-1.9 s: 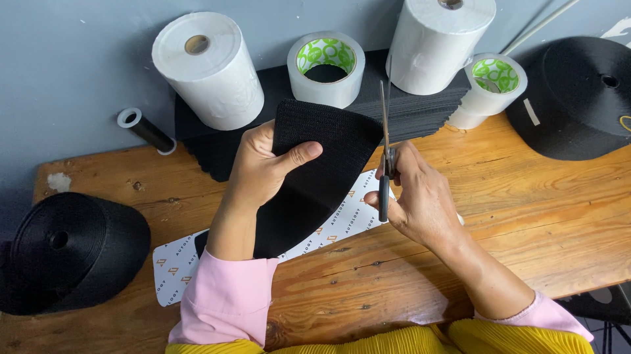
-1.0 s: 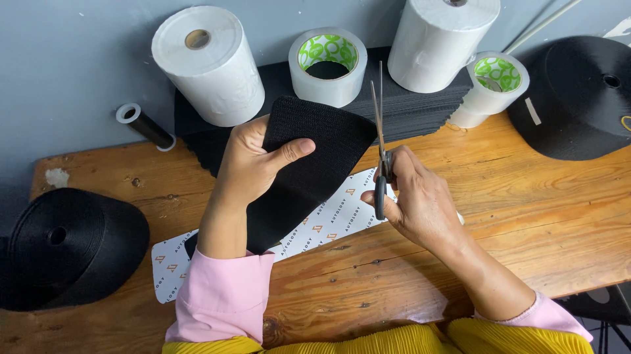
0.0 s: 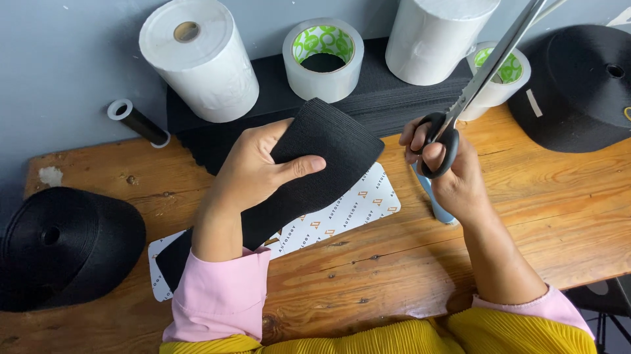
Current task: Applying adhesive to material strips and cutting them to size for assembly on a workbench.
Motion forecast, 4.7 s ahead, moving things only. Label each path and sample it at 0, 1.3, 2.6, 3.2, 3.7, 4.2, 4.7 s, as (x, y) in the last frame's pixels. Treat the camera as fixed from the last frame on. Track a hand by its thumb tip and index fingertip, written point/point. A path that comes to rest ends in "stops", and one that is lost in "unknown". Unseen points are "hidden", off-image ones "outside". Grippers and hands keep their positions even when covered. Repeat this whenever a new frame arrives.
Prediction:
black hook-and-loop strip: (301, 189) (253, 209) (299, 178) (311, 180) stops
black-handled scissors: (457, 110) (437, 132) (390, 146) (375, 148) stops
left hand: (328, 160)/(325, 138) (370, 218)/(375, 123) (301, 120)/(295, 113) (312, 128)/(309, 112) stops
right hand: (430, 142)/(412, 145) (388, 163)/(397, 160) (360, 187)/(378, 171) (353, 182)/(385, 169) stops

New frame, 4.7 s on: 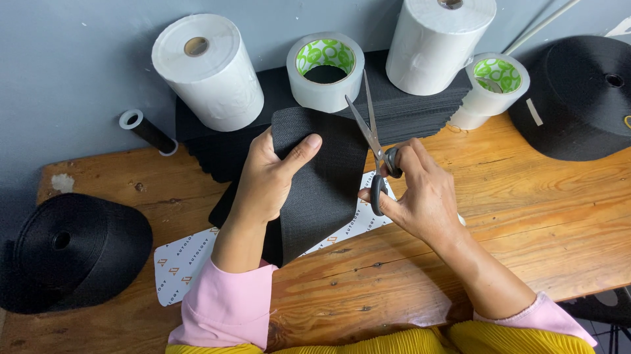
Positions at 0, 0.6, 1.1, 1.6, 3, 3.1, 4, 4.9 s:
black hook-and-loop strip: (315, 188) (315, 187) (314, 187) (322, 193) (381, 197) (370, 189) (294, 234) (313, 240)
black-handled scissors: (379, 154) (379, 153) (379, 153) (451, 124) (551, 112) (545, 116) (524, 103) (441, 145)
left hand: (315, 139)/(315, 123) (315, 138)/(314, 122) (313, 138)/(314, 121) (328, 153)/(330, 143) (237, 230)/(219, 177) (288, 242)/(268, 187) (202, 266)/(210, 246) (315, 149)/(364, 193)
right hand: (358, 186)/(388, 175) (359, 186)/(388, 174) (363, 178)/(392, 177) (408, 154)/(398, 138) (497, 146)/(498, 172) (489, 156)/(473, 180) (478, 120)/(472, 118) (388, 173)/(395, 167)

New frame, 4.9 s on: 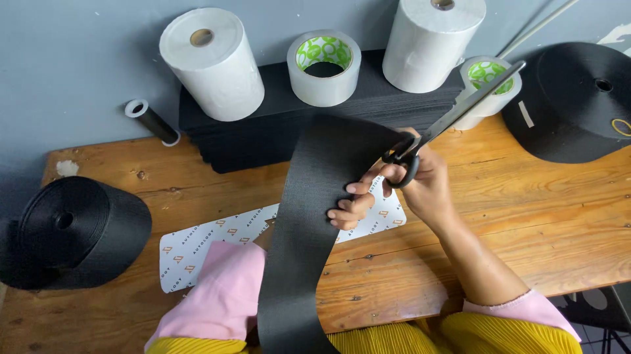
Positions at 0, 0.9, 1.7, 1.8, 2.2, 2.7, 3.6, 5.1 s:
black hook-and-loop strip: (304, 226) (307, 247) (302, 234) stops
black-handled scissors: (426, 138) (376, 149) (356, 168) stops
left hand: (309, 141)/(355, 184) (320, 173)/(318, 165) (298, 159)/(294, 161) (298, 158)/(294, 162) (299, 161)/(296, 161) (300, 163)/(296, 165) (302, 161)/(297, 161) (300, 161)/(302, 166)
right hand: (376, 164)/(384, 159) (353, 181)/(358, 180) (339, 199)/(365, 184) stops

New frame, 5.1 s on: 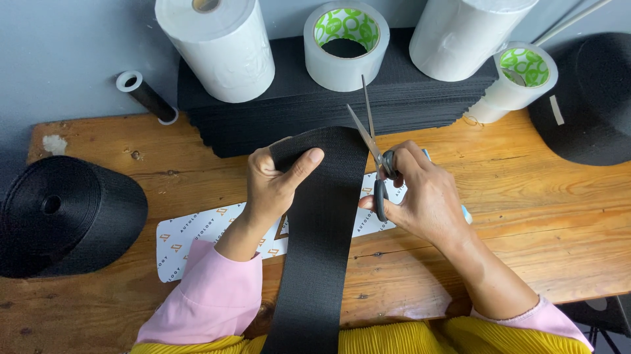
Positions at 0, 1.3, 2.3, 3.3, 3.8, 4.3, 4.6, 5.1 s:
black hook-and-loop strip: (318, 234) (319, 233) (311, 234) (335, 238) (328, 188) (337, 205) (347, 197) (323, 200)
black-handled scissors: (379, 160) (380, 157) (430, 135) (405, 146) (431, 141) (432, 148) (452, 151) (390, 151)
left hand: (317, 151)/(318, 157) (319, 149)/(316, 165) (316, 149)/(314, 161) (367, 212)/(371, 138) (303, 146)/(304, 125) (311, 183)/(301, 173) (326, 178)/(307, 176) (315, 182)/(311, 182)
right hand: (358, 197)/(388, 182) (360, 194)/(388, 179) (392, 171)/(402, 163) (363, 179)/(364, 169) (392, 172)/(379, 164) (402, 187)/(379, 178) (411, 183)/(397, 179) (363, 181)/(372, 181)

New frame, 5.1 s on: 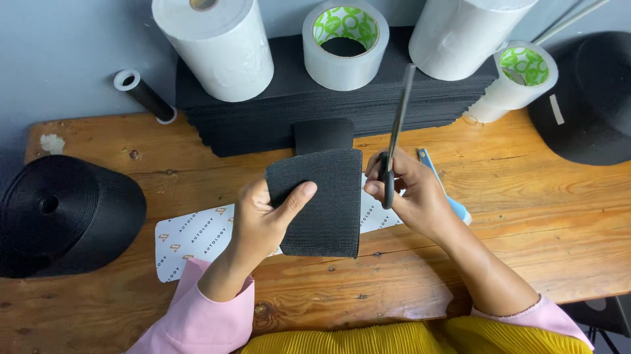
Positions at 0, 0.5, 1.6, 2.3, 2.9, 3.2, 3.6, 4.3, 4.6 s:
black-handled scissors: (391, 149) (363, 167) (361, 172) (361, 171) (361, 171) (361, 171) (361, 171) (370, 169) (392, 151)
left hand: (316, 181)/(311, 181) (289, 172)/(290, 161) (299, 179)/(299, 167) stops
right hand: (364, 180)/(373, 180) (351, 211)/(377, 190) (349, 214)/(374, 191) (350, 212)/(376, 192) (351, 211)/(376, 190) (351, 210)/(376, 190) (353, 208)/(378, 188) (358, 197)/(387, 187) (373, 191)/(393, 180)

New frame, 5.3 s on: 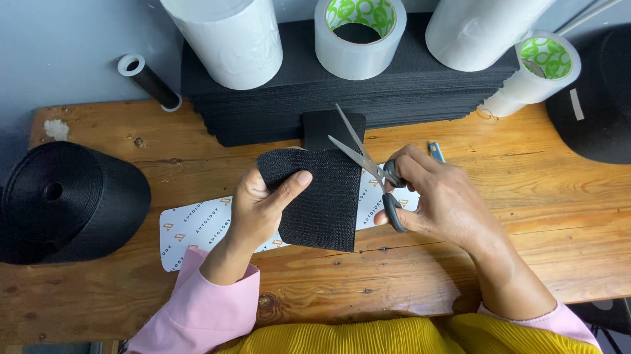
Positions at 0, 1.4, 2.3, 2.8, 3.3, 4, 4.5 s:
black-handled scissors: (377, 172) (375, 170) (374, 171) (374, 169) (429, 147) (479, 140) (495, 143)
left hand: (306, 174)/(306, 161) (308, 172)/(308, 159) (307, 171)/(309, 162) (304, 170)/(306, 161) (307, 171)/(305, 158) (304, 172)/(301, 153) (300, 168)/(299, 144)
right hand: (370, 216)/(394, 189) (370, 210)/(395, 184) (370, 212)/(394, 187) (369, 208)/(397, 185) (397, 187)/(414, 173) (496, 160)/(500, 146) (508, 161)/(517, 146)

